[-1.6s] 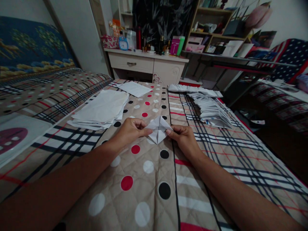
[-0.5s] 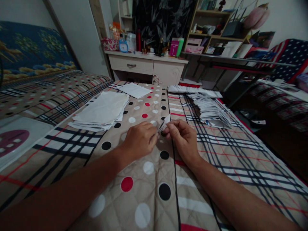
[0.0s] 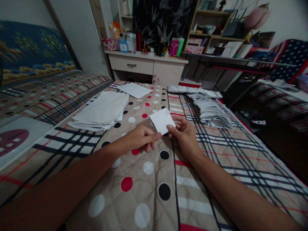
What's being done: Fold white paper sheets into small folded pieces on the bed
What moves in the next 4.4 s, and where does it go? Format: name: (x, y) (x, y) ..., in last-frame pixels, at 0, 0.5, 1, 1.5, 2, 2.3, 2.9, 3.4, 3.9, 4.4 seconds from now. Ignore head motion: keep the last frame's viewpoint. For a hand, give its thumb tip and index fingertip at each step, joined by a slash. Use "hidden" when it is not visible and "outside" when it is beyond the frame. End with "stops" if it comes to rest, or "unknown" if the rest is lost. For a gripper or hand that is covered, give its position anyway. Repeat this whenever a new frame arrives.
small folded white paper: (163, 121) (157, 132) (157, 133) (157, 138) (157, 139) (157, 139) (155, 138) (157, 129) (160, 131) (162, 133)
left hand: (164, 136)/(154, 149) (153, 132)/(152, 123) (154, 132)/(152, 124) (149, 132)/(154, 135) (151, 135)/(153, 137) (152, 135)/(153, 138) (155, 139)/(153, 128) (153, 130)/(149, 130) (159, 130)/(151, 129) (160, 133)/(151, 132)
right hand: (166, 125)/(171, 119) (161, 132)/(161, 128) (164, 132)/(162, 129) (169, 134)/(162, 136) (170, 136)/(162, 139) (169, 137)/(161, 140) (162, 138)/(162, 136) (160, 131)/(160, 129) (168, 127)/(165, 122) (171, 128)/(167, 129)

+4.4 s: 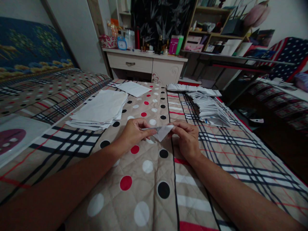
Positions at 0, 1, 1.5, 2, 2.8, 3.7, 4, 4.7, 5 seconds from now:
small folded white paper: (161, 132) (156, 128) (156, 128) (156, 129) (158, 127) (162, 136) (163, 139) (158, 130) (158, 131)
left hand: (159, 131)/(150, 131) (158, 129)/(155, 127) (154, 128)/(158, 127) (153, 122)/(151, 116) (151, 130)/(153, 133) (153, 136)/(159, 114) (153, 136)/(168, 130) (163, 138)/(157, 136) (160, 136)/(153, 136)
right hand: (171, 126)/(167, 128) (162, 130)/(160, 130) (161, 129)/(160, 133) (161, 128)/(160, 132) (161, 126)/(158, 135) (157, 136)/(158, 138) (160, 135)/(162, 137) (161, 131)/(166, 140) (163, 124)/(161, 135)

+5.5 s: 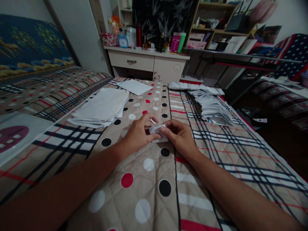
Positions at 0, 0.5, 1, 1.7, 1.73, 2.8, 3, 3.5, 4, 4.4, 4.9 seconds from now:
small folded white paper: (158, 131) (158, 127) (151, 135) (162, 121) (163, 120) (165, 119) (159, 124) (158, 131) stops
left hand: (161, 137)/(157, 123) (160, 124)/(155, 123) (163, 131)/(153, 134) (143, 108)/(141, 123) (147, 112)/(145, 124) (154, 116)/(153, 121) (157, 119)/(155, 120) (159, 128)/(158, 128) (159, 128)/(160, 127) (160, 125)/(161, 124) (159, 125)/(161, 125)
right hand: (159, 129)/(162, 129) (162, 125)/(166, 131) (155, 139)/(162, 146) (165, 127)/(170, 139) (165, 127)/(169, 138) (167, 126)/(173, 137) (159, 130)/(162, 136) (163, 128)/(162, 129) (164, 127)/(162, 129) stops

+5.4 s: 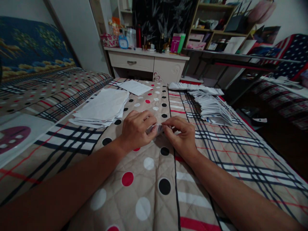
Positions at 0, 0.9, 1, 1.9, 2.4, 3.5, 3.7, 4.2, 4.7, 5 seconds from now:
small folded white paper: (157, 130) (160, 127) (161, 126) (162, 127) (160, 130) (159, 128) (157, 120) (152, 120) (154, 124) (154, 127)
left hand: (156, 125)/(154, 124) (159, 132)/(153, 128) (158, 137)/(151, 129) (155, 130)/(151, 131) (158, 133)/(157, 129) (151, 121)/(143, 130) (150, 113)/(146, 119) (157, 125)/(153, 124) (148, 112)/(149, 114) (153, 122)/(153, 117)
right hand: (166, 126)/(162, 127) (170, 121)/(170, 123) (173, 121)/(173, 123) (158, 135)/(162, 119) (158, 133)/(163, 132) (170, 122)/(172, 130) (171, 120)/(171, 127) (159, 132)/(162, 138) (166, 128)/(164, 128) (163, 126)/(163, 125)

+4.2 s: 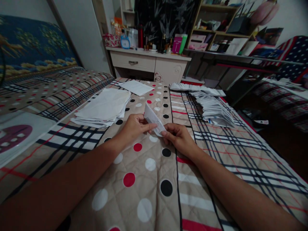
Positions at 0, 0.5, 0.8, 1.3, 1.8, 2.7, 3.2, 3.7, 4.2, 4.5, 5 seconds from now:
small folded white paper: (154, 121) (156, 124) (156, 127) (177, 128) (217, 124) (216, 122) hidden hidden hidden hidden hidden
creased white paper sheet: (105, 104) (105, 104) (105, 104) (105, 104) (105, 104) (105, 104) (105, 104) (105, 104) (109, 98) (143, 102) (152, 119)
left hand: (159, 126)/(155, 124) (150, 112)/(151, 114) (154, 123)/(155, 118) (158, 129)/(160, 119) (157, 129)/(161, 123) (156, 129)/(160, 128) (139, 116)/(139, 112) (120, 120)/(118, 104) (115, 104)/(116, 106) (124, 89)/(131, 87) (137, 109)/(139, 107)
right hand: (160, 132)/(164, 139) (168, 129)/(166, 129) (165, 127)/(165, 126) (187, 126)/(187, 126) (227, 121)/(227, 123) (178, 126)/(178, 122) (160, 127)/(159, 125) (160, 127)/(158, 126) (160, 127)/(157, 126) (161, 124)/(168, 106) (169, 124)/(165, 111)

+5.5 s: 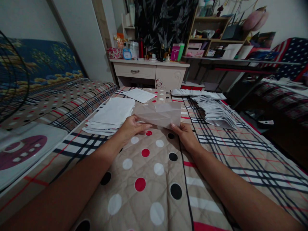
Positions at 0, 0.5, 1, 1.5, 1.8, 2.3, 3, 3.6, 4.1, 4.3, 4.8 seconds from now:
creased white paper sheet: (159, 114) (161, 122) (159, 127) (161, 116) (157, 117) (162, 117) (159, 134) (162, 136) (161, 142) (159, 153) (162, 115)
left hand: (151, 125)/(148, 119) (154, 135)/(158, 129) (144, 129)/(153, 131) (145, 116)/(145, 116) (147, 115)/(144, 113) (155, 124)/(149, 112) (149, 123)/(148, 122) (147, 131)/(155, 130) (152, 129)/(154, 129) (158, 139)/(160, 132) (156, 125)/(147, 109)
right hand: (170, 124)/(166, 127) (170, 128)/(168, 124) (170, 132)/(168, 128) (180, 120)/(178, 118) (174, 122)/(174, 119) (174, 123)/(175, 120) (175, 127)/(172, 125) (172, 127)/(172, 124) (171, 129)/(170, 126) (166, 132)/(166, 127) (169, 123)/(170, 115)

